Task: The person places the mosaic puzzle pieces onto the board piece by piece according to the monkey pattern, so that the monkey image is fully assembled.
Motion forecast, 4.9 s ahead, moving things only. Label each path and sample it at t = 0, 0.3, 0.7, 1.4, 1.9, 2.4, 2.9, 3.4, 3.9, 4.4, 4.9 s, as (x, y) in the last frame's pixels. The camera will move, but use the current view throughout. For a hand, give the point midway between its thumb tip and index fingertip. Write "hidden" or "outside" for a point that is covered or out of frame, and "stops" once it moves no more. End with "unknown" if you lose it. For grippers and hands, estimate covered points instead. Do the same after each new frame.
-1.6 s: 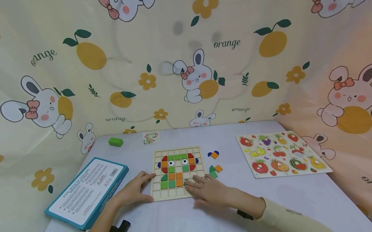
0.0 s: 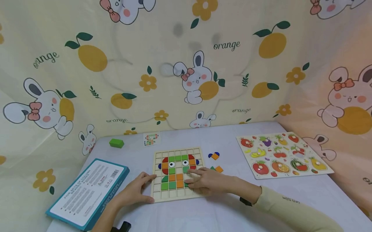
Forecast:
green square tile: (214, 175) (214, 175) (214, 175) (214, 175) (213, 177) (215, 180) (215, 181) (183, 186) (171, 190) (172, 193) (172, 193)
right hand: (195, 188) (194, 190) (193, 191) (219, 168) (218, 176) (218, 180) (216, 180) (186, 183) (173, 188) (174, 192) (175, 192)

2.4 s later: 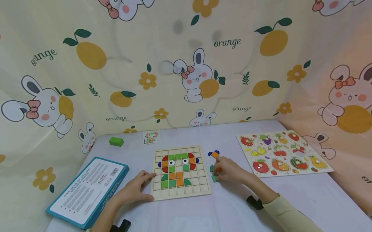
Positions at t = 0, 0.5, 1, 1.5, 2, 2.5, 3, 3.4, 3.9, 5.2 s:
green square tile: (215, 179) (215, 180) (183, 184) (170, 188) (172, 191) stops
orange square tile: (215, 155) (215, 155) (215, 155) (215, 155) (215, 155) (215, 155) (215, 154) (214, 154) (217, 156) (180, 189)
right hand: (218, 179) (216, 178) (186, 182) (173, 186) (174, 190) (175, 190) (210, 155) (218, 155) (219, 157) (182, 186)

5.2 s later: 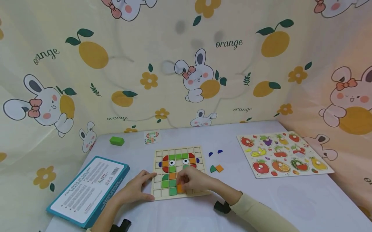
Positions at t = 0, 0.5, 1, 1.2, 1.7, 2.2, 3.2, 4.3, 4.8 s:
orange square tile: (220, 168) (220, 168) (220, 168) (220, 168) (219, 168) (220, 171) (221, 173) (164, 190) (164, 193)
right hand: (183, 186) (182, 189) (184, 190) (186, 186) (220, 168) (224, 170) (223, 173) (165, 187) (165, 192)

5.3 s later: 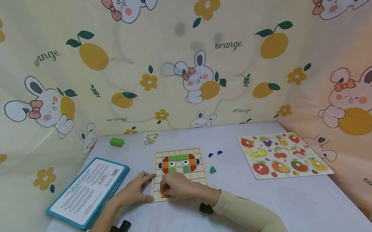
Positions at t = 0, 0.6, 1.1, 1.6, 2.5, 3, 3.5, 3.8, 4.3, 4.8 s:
green quarter-circle tile: (213, 169) (213, 169) (212, 169) (213, 169) (212, 168) (172, 177) (156, 193) stops
right hand: (166, 193) (208, 169) (215, 169) (215, 170) (214, 169) (176, 177) (158, 193) (159, 192) (162, 210) (162, 214)

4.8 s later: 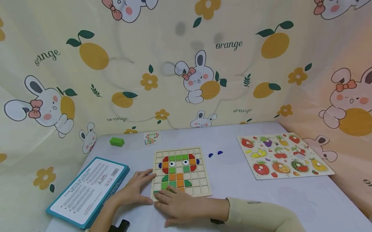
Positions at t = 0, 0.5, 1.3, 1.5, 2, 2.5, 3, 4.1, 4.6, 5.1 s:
blue semicircle tile: (211, 155) (211, 155) (209, 156) (209, 157) (209, 157) (176, 171) (157, 185) stops
right hand: (162, 214) (194, 170) (212, 157) (212, 158) (212, 157) (179, 170) (160, 184) (164, 195) (161, 196) (190, 166)

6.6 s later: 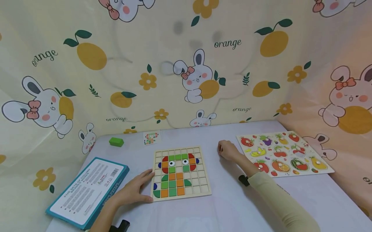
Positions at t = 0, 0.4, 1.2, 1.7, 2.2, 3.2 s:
blue semicircle tile: (220, 150) (221, 151) (204, 152) (162, 172) (156, 178) hidden
right hand: (223, 152) (223, 153) (206, 153) (167, 171) (159, 177) unknown

